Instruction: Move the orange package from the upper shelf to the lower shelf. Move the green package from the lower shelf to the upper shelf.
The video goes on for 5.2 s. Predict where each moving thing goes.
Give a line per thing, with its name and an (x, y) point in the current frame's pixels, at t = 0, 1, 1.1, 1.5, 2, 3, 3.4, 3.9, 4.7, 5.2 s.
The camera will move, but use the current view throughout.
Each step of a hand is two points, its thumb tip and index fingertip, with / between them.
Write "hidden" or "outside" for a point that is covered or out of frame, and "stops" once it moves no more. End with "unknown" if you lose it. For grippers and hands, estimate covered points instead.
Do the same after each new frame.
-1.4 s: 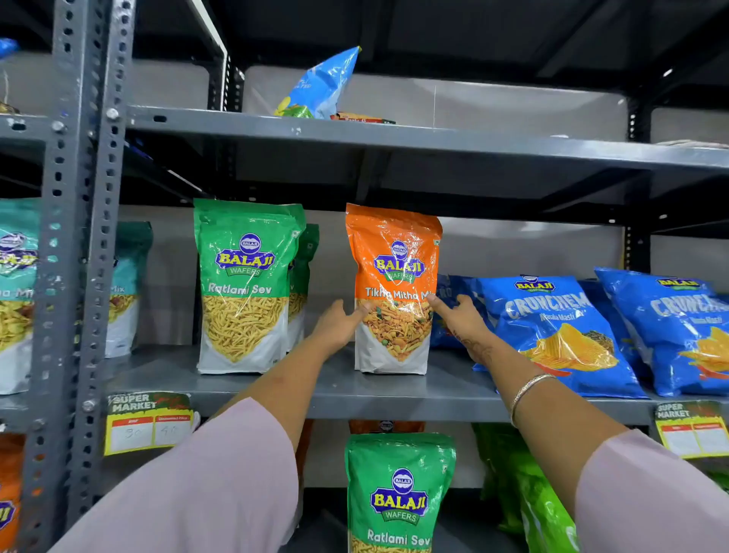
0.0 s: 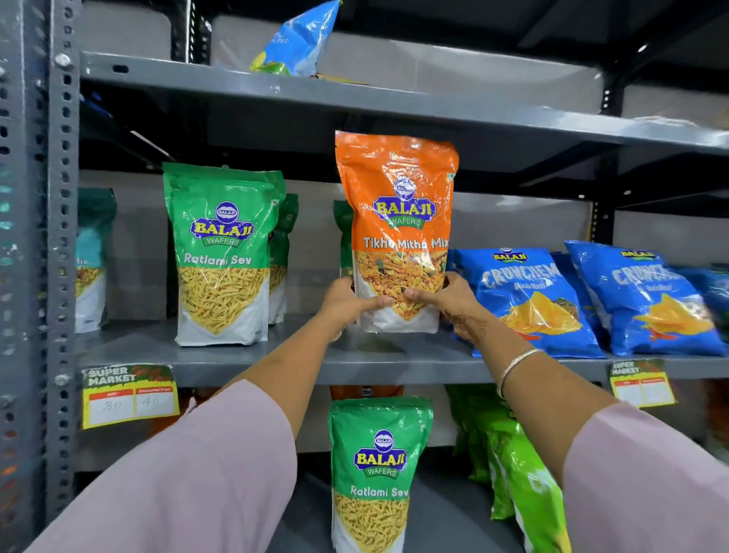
orange Balaji Tikha Mitha Mix pouch: (398, 231) (567, 380) (564, 410) (524, 469) (478, 464) stops
green Balaji Ratlami Sev pouch: (377, 477) (377, 477) (377, 477) (377, 477) (377, 477) (377, 477) (377, 477) (368, 473) (359, 469) (397, 298)
left hand: (394, 301)/(375, 285) (573, 492)/(521, 429) (572, 523)/(516, 452) outside/(476, 497) (478, 545)/(444, 498) (366, 539)/(339, 546) (368, 531)/(342, 513) (351, 544)/(336, 522) outside/(323, 533) (377, 401)/(359, 377)
right hand: (403, 292)/(425, 280) (577, 486)/(592, 422) (571, 513)/(589, 449) outside/(548, 504) (488, 538)/(500, 492) outside (386, 537)/(414, 499) (369, 547)/(387, 510) outside/(388, 508) (406, 399)/(420, 358)

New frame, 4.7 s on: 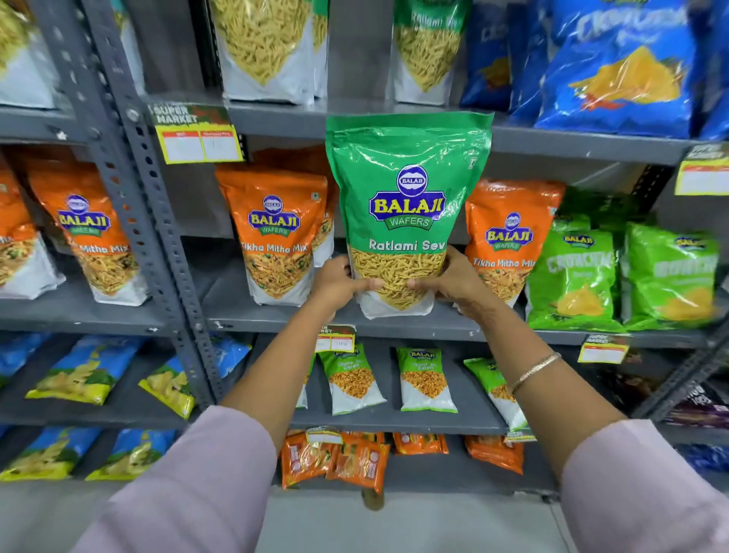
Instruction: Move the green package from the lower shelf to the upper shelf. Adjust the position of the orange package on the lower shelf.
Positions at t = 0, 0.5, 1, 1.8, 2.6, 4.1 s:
orange Balaji Tikha Mitha Mix pouch: (507, 243) (507, 243) (507, 243) (507, 243) (500, 249) (412, 242)
green Balaji Ratlami Sev pouch: (403, 217) (471, 16) outside (450, 1) outside outside
left hand: (383, 283)/(369, 265) (432, 135)/(414, 119) (436, 43)/(426, 36) (434, 61)/(406, 68) (475, 246)/(450, 218) (400, 277)/(389, 265)
right hand: (403, 285)/(423, 255) (462, 134)/(481, 104) (462, 46)/(473, 28) (458, 58)/(496, 44) (528, 237)/(575, 234) (416, 274)/(427, 260)

